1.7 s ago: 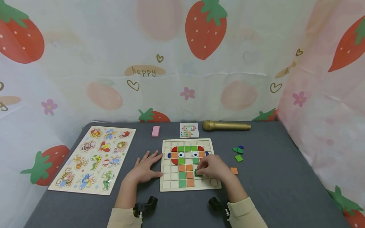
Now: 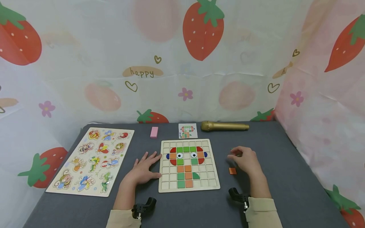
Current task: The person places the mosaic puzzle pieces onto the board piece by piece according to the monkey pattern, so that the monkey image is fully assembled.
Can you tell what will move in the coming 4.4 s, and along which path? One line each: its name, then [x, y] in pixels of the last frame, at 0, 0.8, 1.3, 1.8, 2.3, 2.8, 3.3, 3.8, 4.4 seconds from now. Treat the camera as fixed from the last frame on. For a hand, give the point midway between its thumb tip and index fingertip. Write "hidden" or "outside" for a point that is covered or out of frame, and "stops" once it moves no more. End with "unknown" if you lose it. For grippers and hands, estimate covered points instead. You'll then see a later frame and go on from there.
light green square tile: hidden [235, 158] [219, 154] [196, 161] [177, 170] [172, 177] stops
right hand: [224, 151] [231, 156] [215, 153] [195, 156] [176, 165] [171, 171] [175, 165] [205, 146] [229, 144]

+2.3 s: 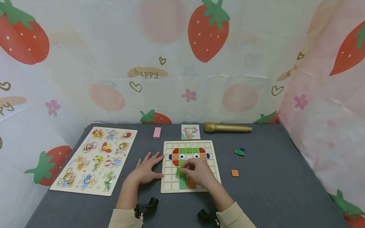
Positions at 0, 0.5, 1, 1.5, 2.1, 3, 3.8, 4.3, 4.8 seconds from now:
light green square tile: [179, 171] [175, 178] stops
green quarter-circle tile: [237, 151] [237, 151] [237, 151] [237, 151] [237, 151] [235, 149] [200, 153] [181, 162] [176, 169]
right hand: [179, 165] [173, 171] [177, 166] [207, 148] [232, 146] [228, 146] [196, 150] [179, 158] [174, 163]

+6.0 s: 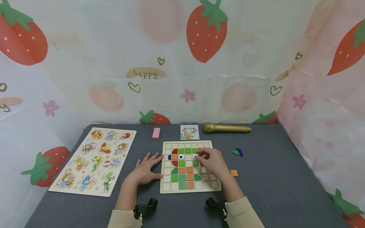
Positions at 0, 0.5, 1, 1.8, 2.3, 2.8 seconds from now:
orange square tile: [234, 173] [234, 173] [234, 173] [216, 163] [193, 170] [182, 177]
right hand: [193, 153] [220, 159] [227, 170] [209, 156] [191, 163] [180, 171]

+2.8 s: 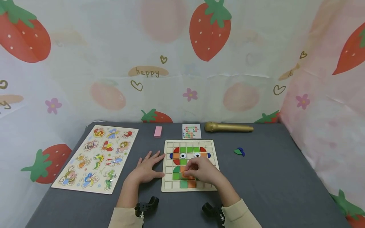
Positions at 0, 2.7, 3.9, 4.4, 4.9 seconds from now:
orange square tile: [183, 175] [176, 184] stops
green quarter-circle tile: [238, 151] [237, 153] [203, 156] [185, 166] [170, 181]
right hand: [182, 170] [229, 150] [199, 153] [184, 163] [170, 174]

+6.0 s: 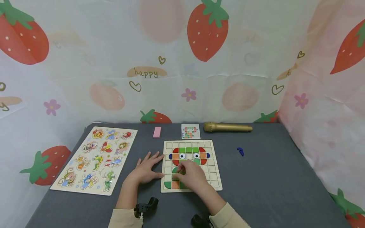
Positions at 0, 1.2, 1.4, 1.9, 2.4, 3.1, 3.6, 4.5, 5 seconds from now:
blue semicircle tile: [242, 153] [244, 152] [244, 153] [240, 155] [226, 153] [204, 151] [186, 159] [167, 178] [166, 178]
right hand: [174, 170] [232, 146] [235, 148] [233, 152] [221, 147] [200, 149] [183, 158] [165, 171] [165, 171]

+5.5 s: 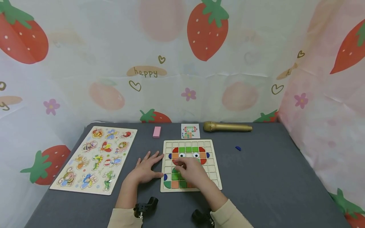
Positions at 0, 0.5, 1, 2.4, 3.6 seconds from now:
blue semicircle tile: [238, 148] [238, 148] [238, 148] [204, 148] [166, 170]
right hand: [173, 161] [203, 145] [229, 143] [200, 146] [165, 165]

